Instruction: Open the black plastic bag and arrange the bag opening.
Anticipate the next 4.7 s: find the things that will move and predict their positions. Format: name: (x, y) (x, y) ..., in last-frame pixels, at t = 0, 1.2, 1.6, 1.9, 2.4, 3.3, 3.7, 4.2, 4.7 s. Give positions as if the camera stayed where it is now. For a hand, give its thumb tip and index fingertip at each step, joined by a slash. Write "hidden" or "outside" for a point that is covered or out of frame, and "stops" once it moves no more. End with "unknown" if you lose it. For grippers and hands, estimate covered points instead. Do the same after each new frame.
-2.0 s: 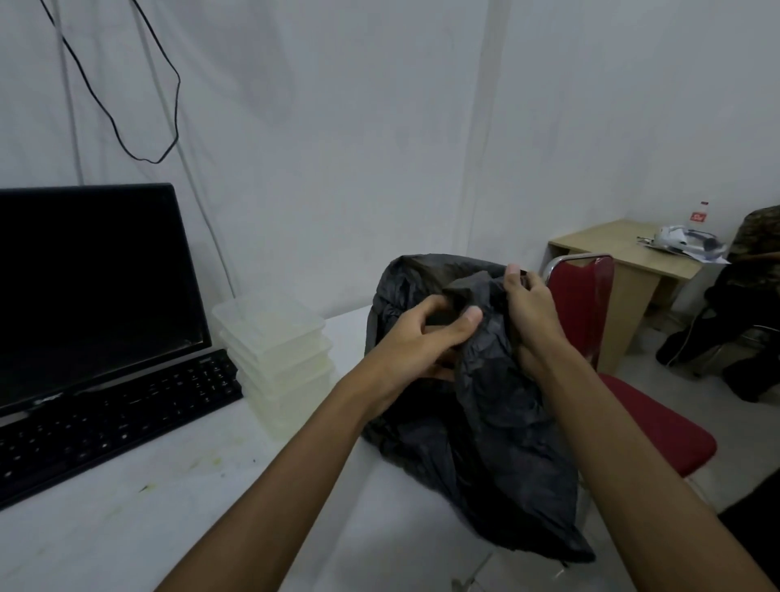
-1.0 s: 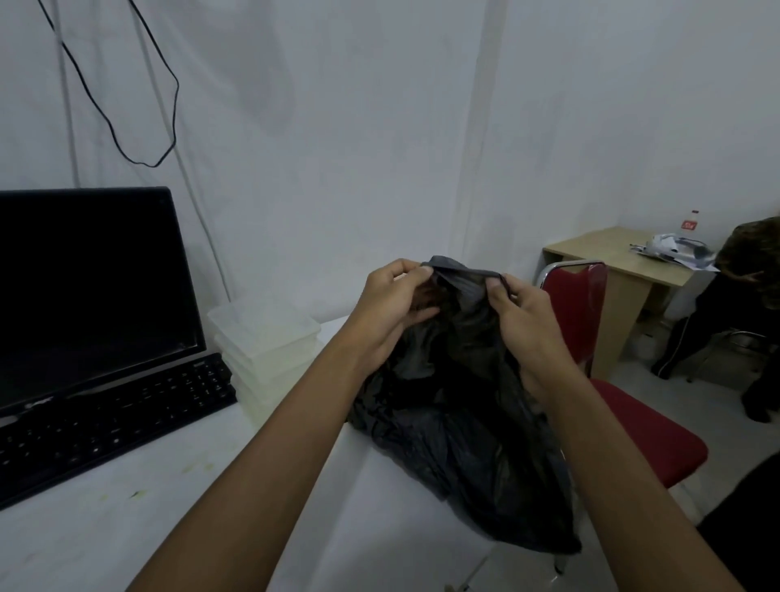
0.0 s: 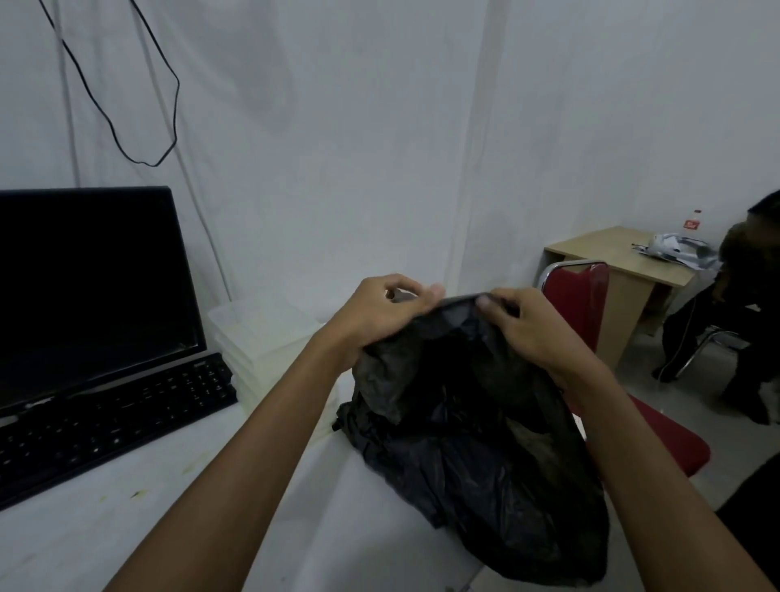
black plastic bag: (473, 433) (460, 446) (479, 441) (473, 456) (481, 456) (487, 401) (488, 427) (481, 422) (461, 402)
left hand: (444, 281)/(432, 297) (426, 296)/(406, 333) (390, 284)/(420, 307) (421, 280)/(412, 297) (401, 287)/(400, 317) (398, 337)/(384, 348) (425, 384)/(416, 354) (399, 396)/(395, 341) (415, 391)/(372, 319)
right hand: (475, 302)/(484, 328) (487, 262)/(496, 277) (443, 306)/(455, 285) (471, 304)/(464, 323) (470, 278)/(488, 274) (512, 304)/(506, 344) (492, 334)/(499, 344) (522, 344)/(508, 349) (477, 335)/(479, 332)

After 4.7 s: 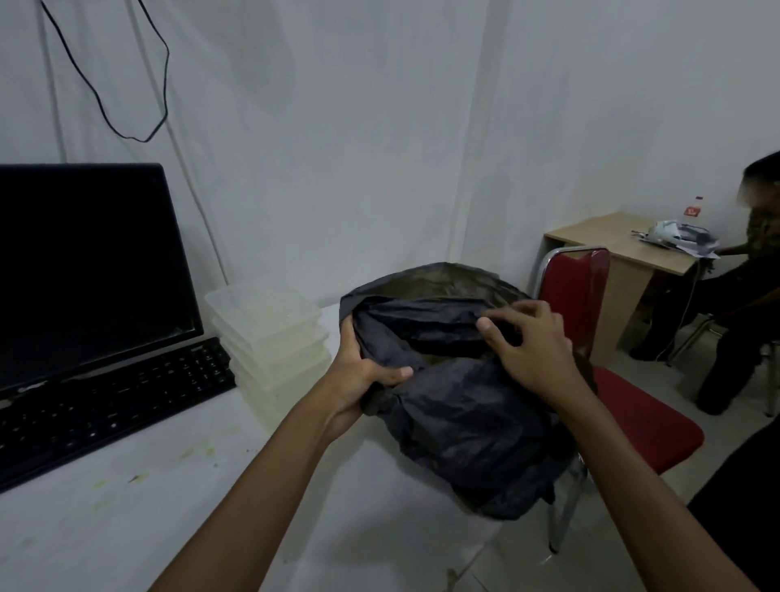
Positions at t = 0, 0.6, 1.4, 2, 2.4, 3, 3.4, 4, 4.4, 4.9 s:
black plastic bag: (463, 388) (458, 360) (473, 369) (451, 378) (453, 390) (474, 403) (463, 411) (463, 426) (449, 420) (445, 429)
left hand: (417, 377)/(373, 304) (411, 379)/(362, 313) (404, 356)/(415, 348) (411, 341)/(421, 354) (381, 320)/(413, 337) (388, 369)/(408, 340) (412, 407)/(426, 392) (418, 375)/(388, 321) (420, 385)/(386, 317) (401, 356)/(369, 327)
right hand: (481, 320)/(482, 317) (529, 317)/(516, 344) (576, 310)/(532, 328) (472, 337)/(484, 364) (499, 330)/(494, 352) (504, 369)/(516, 368) (455, 403)/(469, 378) (494, 371)/(472, 347) (438, 354)/(470, 350) (454, 347)/(468, 384)

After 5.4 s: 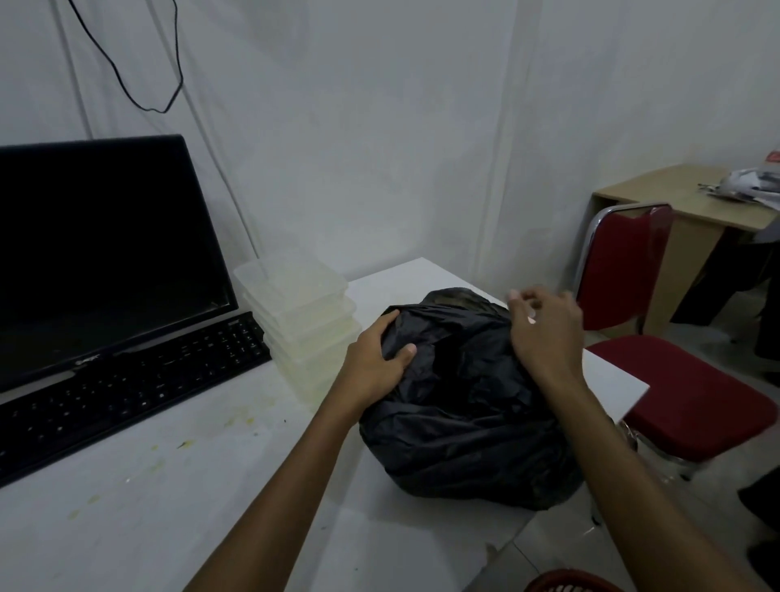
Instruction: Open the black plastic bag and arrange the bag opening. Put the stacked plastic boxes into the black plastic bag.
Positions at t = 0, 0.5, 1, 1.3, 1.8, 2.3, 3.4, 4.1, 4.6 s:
black plastic bag: (469, 403) (476, 393) (483, 393) (482, 389) (484, 373) (484, 373) (473, 401) (431, 382) (431, 382)
pair of clear plastic boxes: (294, 293) (294, 293) (294, 293) (294, 293) (294, 293) (297, 283) (431, 353) (395, 374) (395, 374)
left hand: (417, 344)/(400, 309) (388, 355)/(410, 315) (422, 383)/(402, 393) (418, 376)/(406, 401) (278, 283)/(245, 259) (289, 298)/(253, 263) (403, 429)/(390, 366) (300, 331)/(284, 307) (301, 349)/(295, 332)
right hand: (511, 294)/(511, 308) (482, 312)/(492, 332) (479, 311)/(467, 325) (490, 305)/(483, 337) (369, 268)/(363, 286) (341, 270)/(347, 291) (453, 332)/(470, 326) (376, 306)/(372, 329) (340, 334)/(338, 348)

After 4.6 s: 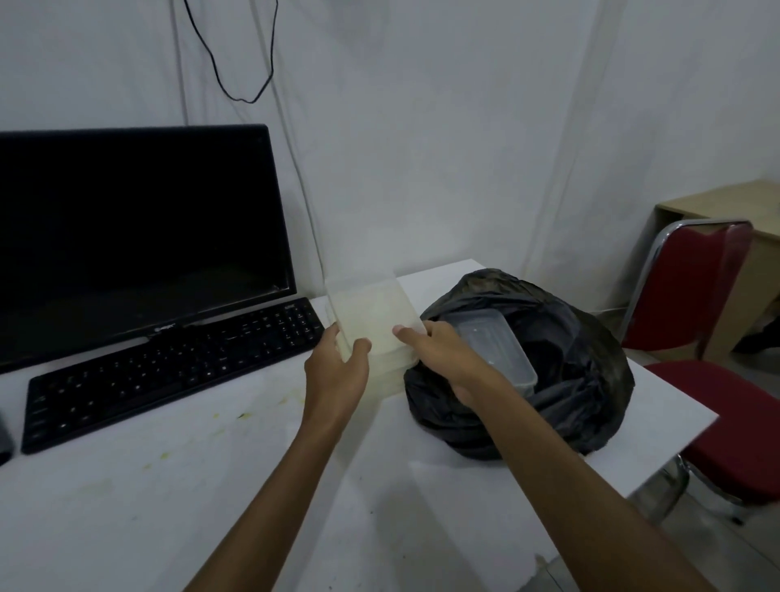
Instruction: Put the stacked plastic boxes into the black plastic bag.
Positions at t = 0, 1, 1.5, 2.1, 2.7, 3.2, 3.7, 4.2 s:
black plastic bag: (536, 366) (536, 366) (536, 366) (536, 366) (536, 366) (536, 366) (437, 353) (433, 327)
pair of clear plastic boxes: (374, 322) (490, 318) (480, 316) (429, 304) (384, 322) (394, 327) (399, 328) (389, 329)
single clear plastic box: (380, 381) (380, 381) (370, 357) (314, 285) (357, 271) (388, 280) (404, 281) (406, 284)
left hand: (361, 337)/(355, 320) (368, 363)/(350, 357) (346, 375)/(330, 363) (285, 309)/(278, 277) (331, 271)/(324, 257) (364, 275)/(348, 259) (401, 275)/(401, 265) (407, 283)/(403, 276)
right hand: (397, 326)/(393, 341) (511, 320)/(523, 327) (497, 319)/(506, 328) (450, 302)/(459, 312) (430, 287)/(414, 314) (438, 316)/(431, 336) (478, 327)/(504, 324) (473, 276)/(477, 261)

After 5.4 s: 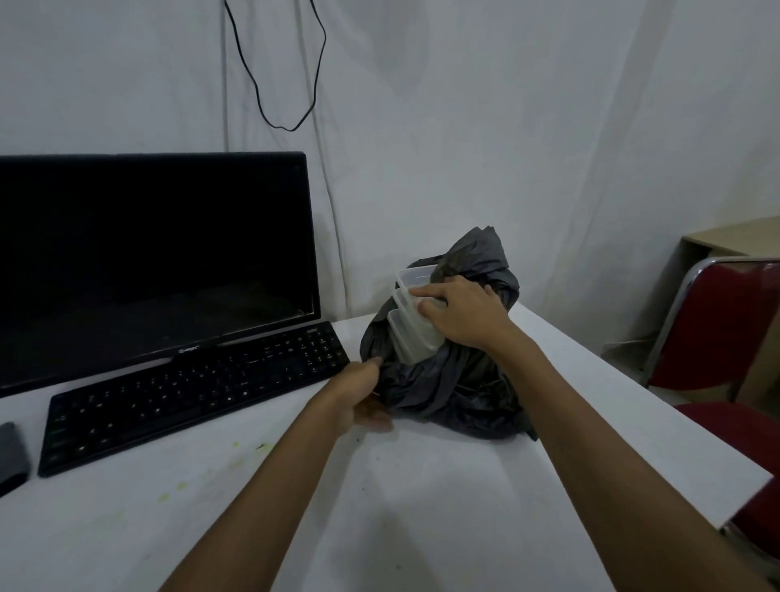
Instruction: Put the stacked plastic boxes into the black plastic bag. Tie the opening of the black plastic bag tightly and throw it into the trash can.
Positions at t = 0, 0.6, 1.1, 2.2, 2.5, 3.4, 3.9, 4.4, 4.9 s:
black plastic bag: (457, 360) (447, 363) (448, 369) (523, 389) (545, 398) (560, 406) (535, 387) (555, 396) (542, 363)
pair of clear plastic boxes: (414, 338) (400, 325) hidden hidden hidden hidden hidden hidden hidden
single clear plastic box: (418, 293) (412, 293) hidden hidden (459, 281) hidden hidden hidden hidden
left hand: (380, 364)/(387, 381) (374, 326)/(381, 324) (420, 267)/(422, 251) (472, 283)/(449, 222) (476, 302)/(471, 290) (477, 311)/(468, 312) (457, 301)/(438, 311) (430, 279)/(418, 284) (432, 230)/(430, 237)
right hand: (421, 299)/(408, 287) (411, 310)/(406, 299) (466, 249)/(450, 252) (526, 279)/(527, 283) (527, 260)/(523, 256) (489, 306)/(503, 327) (603, 262)/(574, 264) (510, 366)/(513, 324) (592, 215)/(546, 233)

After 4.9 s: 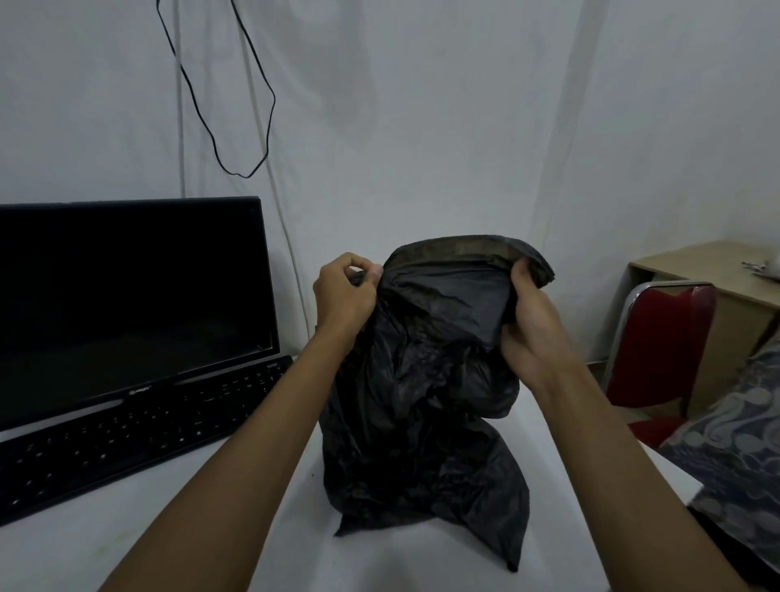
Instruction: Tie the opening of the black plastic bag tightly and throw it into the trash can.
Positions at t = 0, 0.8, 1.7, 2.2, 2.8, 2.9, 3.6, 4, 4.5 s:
black plastic bag: (424, 391) (434, 415) (443, 421) (442, 420) (442, 422) (441, 423) (378, 396) stops
left hand: (378, 266)/(377, 273) (456, 282)/(450, 272) (460, 316)/(445, 337) (451, 299)/(435, 342) (430, 313)/(429, 320) (396, 319)/(381, 301) (310, 294)/(303, 288) (288, 295)/(287, 259) (313, 288)/(302, 294)
right hand: (511, 253)/(480, 268) (518, 242)/(501, 281) (460, 294)/(457, 308) (497, 278)/(470, 298) (498, 265)/(480, 286) (484, 267)/(468, 288) (420, 261)/(425, 269) (425, 263)/(422, 270) (419, 262)/(416, 274)

